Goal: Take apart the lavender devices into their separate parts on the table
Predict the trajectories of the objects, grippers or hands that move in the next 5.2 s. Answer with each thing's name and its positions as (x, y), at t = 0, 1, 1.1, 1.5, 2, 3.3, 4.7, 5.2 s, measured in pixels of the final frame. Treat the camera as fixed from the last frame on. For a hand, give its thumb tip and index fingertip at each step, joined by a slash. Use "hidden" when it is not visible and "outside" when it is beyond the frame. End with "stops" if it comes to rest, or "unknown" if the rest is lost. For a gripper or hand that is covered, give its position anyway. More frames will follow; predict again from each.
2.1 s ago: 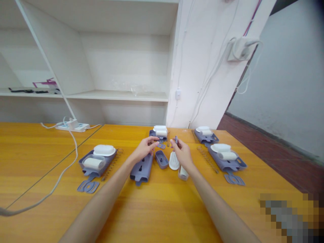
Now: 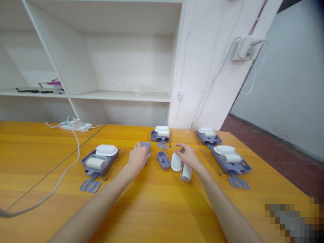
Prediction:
lavender device housing: (144, 151) (126, 135) stops
small lavender oval tray: (164, 160) (164, 160) (164, 160) (164, 160) (164, 160) (153, 152) stops
white cylindrical roll: (186, 172) (186, 172) (186, 172) (186, 172) (186, 172) (185, 171) (133, 134) (124, 132)
long metal spring: (175, 148) (177, 145) (177, 144) (178, 143) (177, 143) (179, 142) (184, 143) (184, 143)
left hand: (149, 154)/(144, 151) (131, 135)/(129, 133) (132, 135)/(131, 132) (152, 150)/(159, 142) (166, 166)/(168, 157) (184, 179)/(183, 172) (133, 136)/(135, 131) (124, 136)/(128, 127)
right hand: (176, 151)/(175, 146) (179, 149)/(178, 145) (180, 149)/(178, 144) (181, 147)/(179, 143) (179, 147)/(179, 144) (184, 147)/(183, 145) (187, 149)/(187, 146) (187, 149)/(187, 146)

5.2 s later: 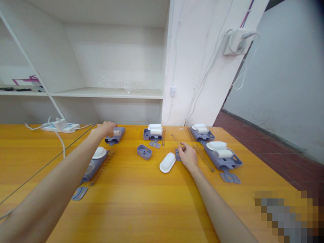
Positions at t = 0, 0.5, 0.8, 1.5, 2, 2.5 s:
white oval lid: (168, 162) (168, 162) (171, 161) (123, 123) (116, 121) (115, 125)
left hand: (114, 136)/(118, 127) (167, 168)/(164, 151) (170, 168)/(173, 157) (121, 128)/(123, 120) (112, 126)/(116, 119) (116, 127)/(119, 123)

